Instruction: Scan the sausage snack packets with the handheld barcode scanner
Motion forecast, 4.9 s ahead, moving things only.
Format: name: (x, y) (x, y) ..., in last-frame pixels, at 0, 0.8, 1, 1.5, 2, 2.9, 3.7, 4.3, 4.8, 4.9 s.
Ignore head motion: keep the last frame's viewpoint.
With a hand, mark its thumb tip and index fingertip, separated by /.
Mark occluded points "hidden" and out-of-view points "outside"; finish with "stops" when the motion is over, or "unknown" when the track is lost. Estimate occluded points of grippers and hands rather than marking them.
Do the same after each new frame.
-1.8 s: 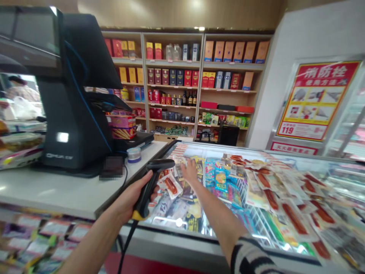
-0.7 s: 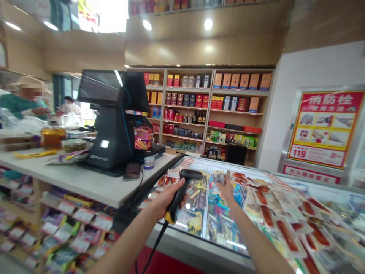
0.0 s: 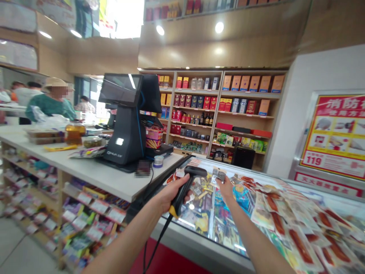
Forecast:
black and yellow barcode scanner: (184, 187) (186, 184) (186, 185) (185, 182) (179, 181) (193, 183) (188, 187) (188, 186) (183, 182) (182, 181)
small clear snack packet: (219, 175) (220, 175) (218, 174) (216, 173) (205, 179) hidden hidden hidden hidden hidden
small clear snack packet: hidden hidden hidden hidden hidden (229, 182) (227, 182) (224, 176) (215, 178) (210, 178)
left hand: (188, 175)/(193, 185) (189, 175)/(195, 183) (189, 176)/(195, 184) (187, 173)/(193, 181) (182, 174)/(185, 181) (195, 177)/(196, 185) (191, 176)/(196, 185) (193, 175)/(196, 185) (187, 172)/(189, 180) (187, 172)/(188, 180)
right hand: (217, 178)/(218, 176) (218, 178)/(219, 177) (216, 178)/(217, 176) (215, 177)/(216, 175) (202, 181)/(208, 175) (226, 183)/(227, 181) (227, 185)/(228, 182) (224, 181)/(224, 178) (216, 183)/(218, 179) (213, 184)/(214, 177)

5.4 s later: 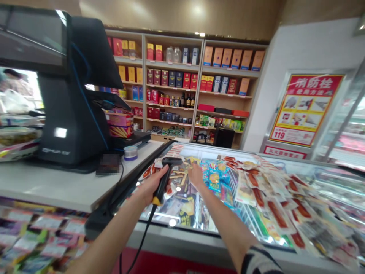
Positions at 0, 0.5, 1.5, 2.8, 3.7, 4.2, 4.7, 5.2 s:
black and yellow barcode scanner: (164, 177) (189, 182) (177, 188) (166, 183) (152, 181) (147, 179) (197, 174) (269, 179)
sausage packet with white back: hidden (240, 181) (230, 180) (199, 166) (188, 170) (173, 162) (181, 162) (181, 162)
left hand: (169, 167)/(172, 174) (194, 171)/(195, 181) (182, 176)/(183, 187) (168, 170)/(171, 181) (154, 167)/(161, 178) (149, 169)/(154, 178) (195, 165)/(201, 170) (238, 188)/(235, 181)
right hand: (190, 168)/(191, 163) (226, 191)/(230, 185) (227, 183)/(230, 182) (205, 170)/(205, 168) (193, 171)/(194, 167) (163, 176)/(174, 164) (201, 166)/(195, 168) (271, 172)/(264, 170)

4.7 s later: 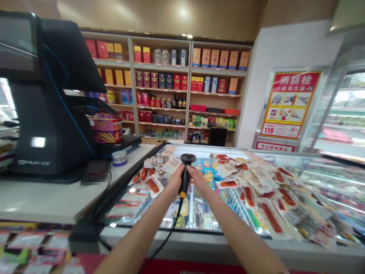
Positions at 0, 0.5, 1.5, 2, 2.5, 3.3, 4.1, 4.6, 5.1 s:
black and yellow barcode scanner: (185, 174) (254, 172) (227, 181) (242, 174) (256, 168) (240, 175) (254, 169) (266, 170) (263, 171)
clear red sausage packet: (228, 183) (229, 181) (191, 166) (174, 164) (179, 172) stops
sausage packet with white back: (226, 170) (226, 170) (226, 170) (226, 170) (230, 168) (206, 160) (187, 164) (174, 167) (174, 167)
left hand: (183, 165)/(190, 169) (228, 184)/(225, 177) (189, 169)/(191, 163) (184, 166)/(183, 162) (229, 173)/(223, 166) (203, 164)/(203, 162) unknown
right hand: (189, 165)/(184, 167) (256, 165)/(250, 164) (223, 170)/(221, 177) unknown

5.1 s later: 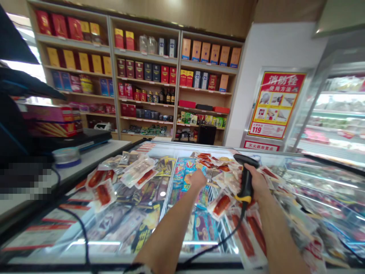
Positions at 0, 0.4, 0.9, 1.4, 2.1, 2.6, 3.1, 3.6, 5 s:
black and yellow barcode scanner: (246, 177) (241, 179) (227, 186) (227, 185) (244, 177) (246, 190) (200, 206) (211, 198) (209, 216)
clear red sausage packet: (145, 178) (145, 178) (145, 178) (145, 178) (122, 171) (129, 180) stops
sausage packet with white back: (137, 172) (137, 172) (137, 172) (137, 172) (112, 165) (116, 177) stops
small clear snack packet: hidden (202, 175) (193, 168) (184, 165) (144, 161) hidden hidden hidden hidden
clear red sausage packet: (221, 205) (221, 205) (221, 205) (221, 205) (221, 205) (212, 195) (161, 179) (145, 179) (166, 181)
right hand: (244, 165)/(241, 168) (238, 166)/(237, 172) (224, 171)/(218, 176) (223, 172)/(219, 180) (244, 166)/(239, 170) (243, 175)/(239, 182) (195, 188)/(193, 198) (204, 183)/(202, 191) (205, 196)/(202, 213)

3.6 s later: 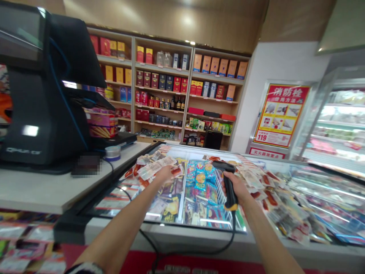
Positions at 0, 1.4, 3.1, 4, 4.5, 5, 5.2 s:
black and yellow barcode scanner: (228, 184) (227, 195) (253, 187) (236, 196) (217, 192) (243, 185) (261, 190)
clear red sausage packet: (175, 171) (192, 173) (172, 183) stops
small red sausage packet: hidden hidden hidden (200, 173) (189, 168) (176, 168) (169, 169)
left hand: (177, 177)/(176, 173) (188, 177)/(189, 173) (189, 176)/(192, 168) (201, 171)/(201, 171) (186, 169)/(186, 170) unknown
right hand: (223, 174)/(221, 180) (224, 182)/(222, 193) (250, 177)/(249, 182) (234, 183)/(231, 189) (214, 179)/(210, 185) (241, 175)/(239, 180) (258, 180)/(257, 184)

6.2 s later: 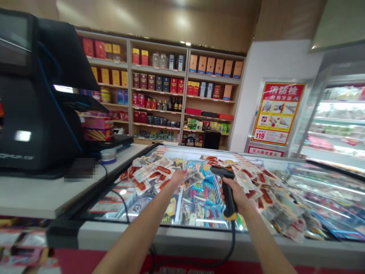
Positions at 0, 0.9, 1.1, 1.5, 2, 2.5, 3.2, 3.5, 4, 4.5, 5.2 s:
black and yellow barcode scanner: (227, 191) (205, 190) (203, 190) (200, 187) (218, 181) (226, 178) (191, 181) (172, 174) (161, 178) (160, 185) (173, 181)
clear snack packet with dark contents: (192, 178) (167, 167) (162, 164) (159, 159) hidden hidden hidden hidden hidden hidden hidden
sausage packet with white back: hidden hidden hidden hidden hidden hidden (243, 179) (243, 177) (215, 167) (199, 168) (201, 169)
right hand: (224, 179)/(222, 185) (200, 179)/(199, 187) (198, 181)/(198, 188) (194, 183)/(197, 190) (213, 173)/(213, 182) (222, 169)/(221, 175) (194, 170)/(190, 178) (238, 172)/(246, 176) (222, 165)/(223, 168) (205, 172)/(206, 175) (205, 172)/(207, 175)

